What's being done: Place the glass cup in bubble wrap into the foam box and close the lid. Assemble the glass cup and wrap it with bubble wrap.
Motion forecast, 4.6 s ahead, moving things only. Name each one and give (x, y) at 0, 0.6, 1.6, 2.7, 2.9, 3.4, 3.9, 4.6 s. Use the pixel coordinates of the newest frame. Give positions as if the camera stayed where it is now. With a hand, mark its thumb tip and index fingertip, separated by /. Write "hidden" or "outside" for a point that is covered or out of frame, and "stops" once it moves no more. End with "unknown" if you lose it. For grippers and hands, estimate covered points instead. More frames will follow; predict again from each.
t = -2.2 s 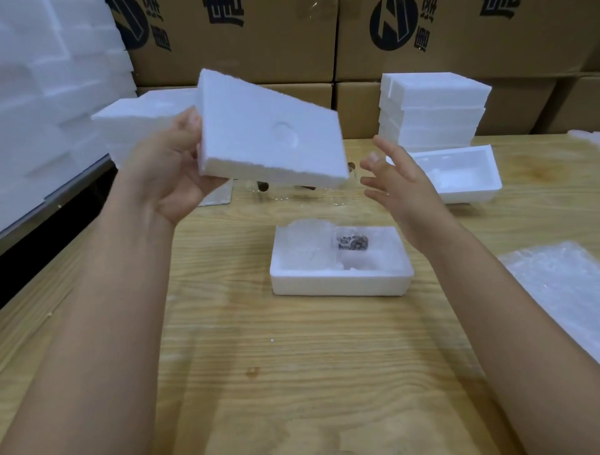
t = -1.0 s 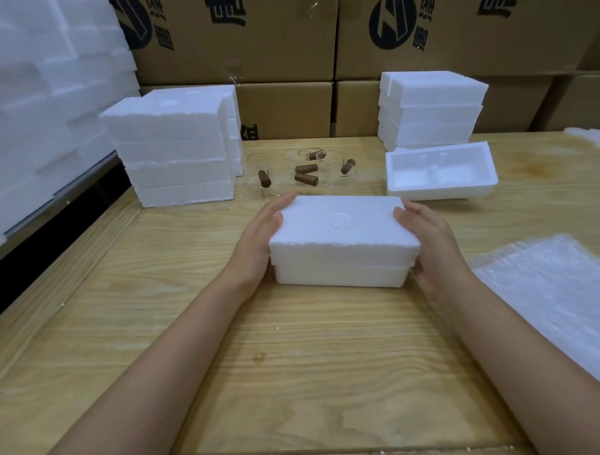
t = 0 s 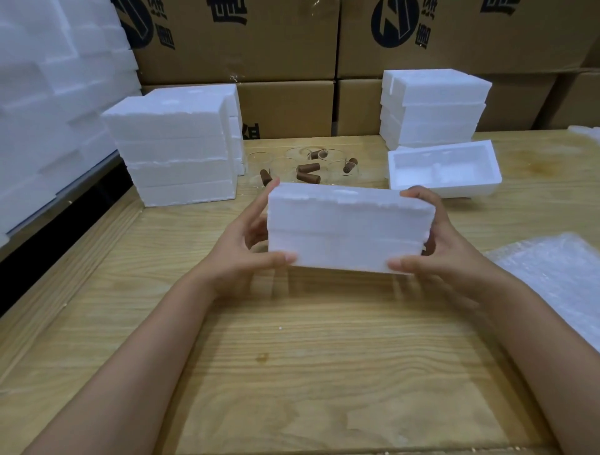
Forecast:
white foam lid: (350, 210) (342, 207) (176, 190) stops
white foam box base: (345, 252) (339, 246) (179, 225) stops
glass cup with wooden handle: (343, 174) (343, 174) (343, 174) (343, 174) (343, 174) (344, 190) (335, 215) (332, 214)
left hand: (296, 260)/(282, 182) (279, 213)/(285, 187) (126, 214)/(123, 179) (310, 225)/(303, 195) (310, 223)/(293, 189) (339, 229)/(309, 182) (351, 234)/(329, 198) (349, 237)/(327, 192)
right hand: (388, 267)/(398, 196) (391, 250)/(391, 190) (211, 222)/(216, 166) (333, 188)/(372, 162) (327, 185)/(364, 154) (324, 199)/(360, 171) (342, 194)/(362, 192) (365, 194)/(366, 205)

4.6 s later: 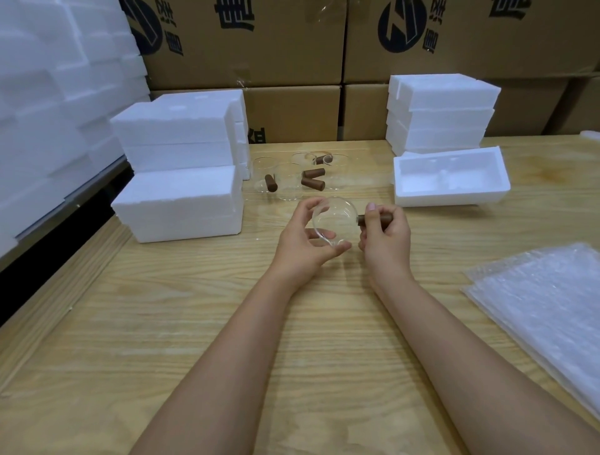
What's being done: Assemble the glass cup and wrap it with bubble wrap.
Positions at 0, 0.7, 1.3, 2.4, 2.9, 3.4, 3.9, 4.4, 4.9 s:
glass cup with wooden handle: (336, 221) (339, 231) (331, 219) (336, 224) (325, 220) (325, 211) (331, 216) (336, 224) (334, 219)
left hand: (353, 245)/(331, 199) (342, 252)/(341, 206) (339, 240)/(324, 199) (332, 249)/(333, 204) (339, 242)/(321, 197) (351, 234)/(304, 181) (354, 241)/(330, 188) (355, 246)/(339, 196) (341, 244)/(335, 194)
right hand: (370, 201)/(370, 212) (342, 198)/(361, 223) (319, 240)/(346, 211) (310, 239)/(353, 218) (331, 236)/(343, 213) (362, 206)/(364, 197) (371, 196)/(361, 216) (349, 195)/(354, 218) (308, 229)/(349, 208)

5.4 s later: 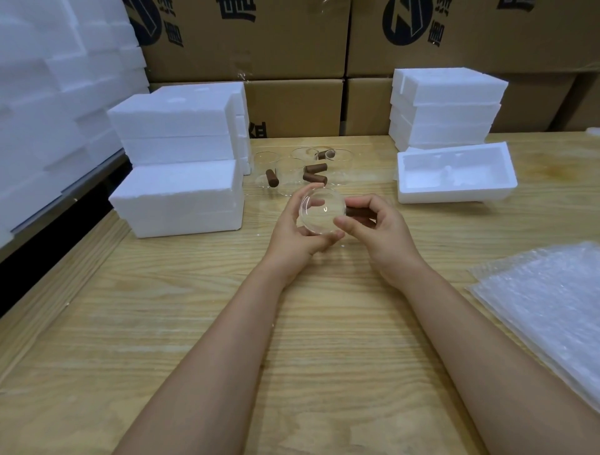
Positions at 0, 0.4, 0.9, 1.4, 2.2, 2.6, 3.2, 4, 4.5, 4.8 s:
glass cup with wooden handle: (322, 211) (332, 217) (339, 213) (336, 216) (333, 210) (337, 201) (324, 202) (324, 193) (331, 193) (340, 189)
left hand: (342, 237)/(325, 186) (350, 241)/(334, 189) (341, 243)/(341, 192) (347, 237)/(340, 187) (354, 235)/(334, 184) (317, 184)/(326, 196) (305, 199)/(323, 197) (318, 201)/(312, 175) (325, 203)/(312, 171) (323, 198)/(320, 176)
right hand: (332, 221)/(340, 202) (347, 194)/(352, 211) (308, 220)/(354, 203) (340, 194)/(356, 207) (380, 191)/(372, 205) (385, 188)/(381, 194) (306, 215)/(355, 201) (333, 199)/(334, 198) (321, 205)/(351, 192) (350, 192)/(352, 193)

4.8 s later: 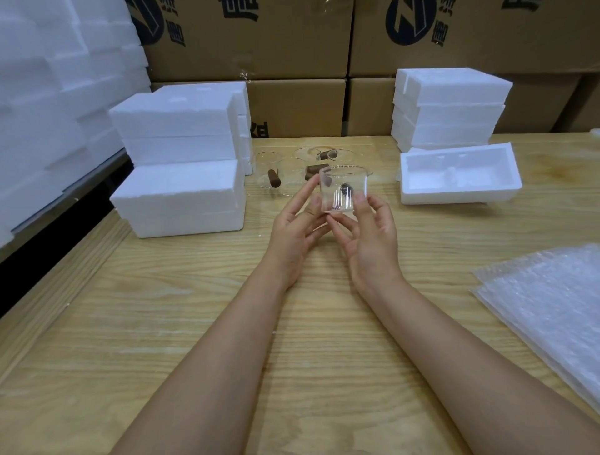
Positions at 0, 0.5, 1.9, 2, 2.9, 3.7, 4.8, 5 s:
glass cup with wooden handle: (343, 190) (342, 192) (353, 197) (353, 197) (347, 201) (325, 208) (336, 217) (325, 218)
left hand: (325, 199)/(323, 176) (340, 213)/(322, 176) (348, 223)/(333, 197) (345, 220)/(334, 196) (344, 217)/(334, 198) (324, 192)/(331, 205) (335, 203)/(341, 211) (322, 191)/(333, 205)
right hand: (353, 193)/(355, 193) (349, 187)/(359, 190) (358, 191)/(353, 193) (364, 187)/(348, 192) (365, 186)/(342, 192) (397, 190)/(371, 192) (366, 189)/(372, 205) (329, 202)/(346, 203)

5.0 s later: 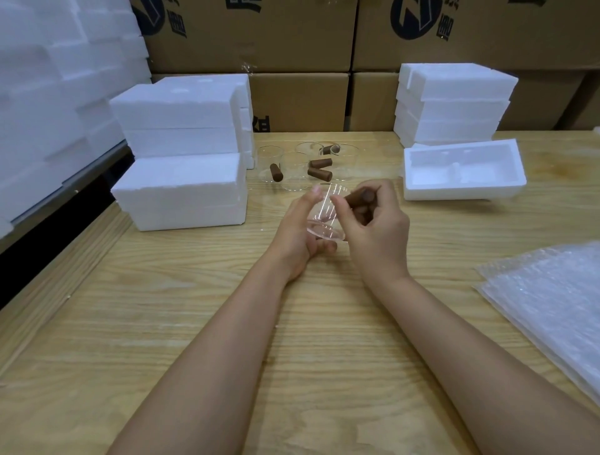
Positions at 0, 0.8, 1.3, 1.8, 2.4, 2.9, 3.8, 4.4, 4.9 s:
glass cup with wooden handle: (329, 212) (324, 203) (318, 203) (330, 202) (328, 201) (336, 201) stops
left hand: (326, 185)/(336, 200) (314, 183)/(327, 185) (305, 186)/(328, 197) (347, 213)/(328, 177) (347, 229)/(317, 183) (352, 224)/(327, 173) (345, 228)/(327, 178) (353, 226)/(333, 174) (351, 230)/(325, 187)
right hand: (333, 195)/(351, 197) (346, 189)/(334, 192) (328, 204)/(324, 182) (356, 189)/(359, 192) (393, 189)/(358, 200) (381, 191)/(363, 204) (362, 205)/(358, 205) (375, 193)/(364, 209) (373, 180)/(371, 203)

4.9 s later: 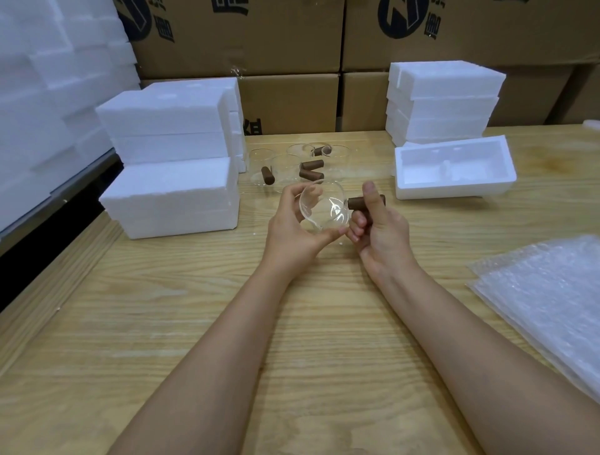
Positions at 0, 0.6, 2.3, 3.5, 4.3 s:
glass cup with wooden handle: (324, 205) (321, 200) (318, 220) (316, 222) hidden
bubble wrap sheet: (546, 294) (546, 294) (546, 294) (452, 168) (384, 218)
left hand: (343, 232)/(315, 190) (330, 223)/(310, 177) (342, 242)/(301, 203) (304, 193)/(296, 180) (374, 219)/(363, 199)
right hand: (363, 181)/(361, 204) (362, 183)/(345, 199) (362, 206)/(365, 197) (500, 147)/(500, 153) (441, 186)/(443, 193)

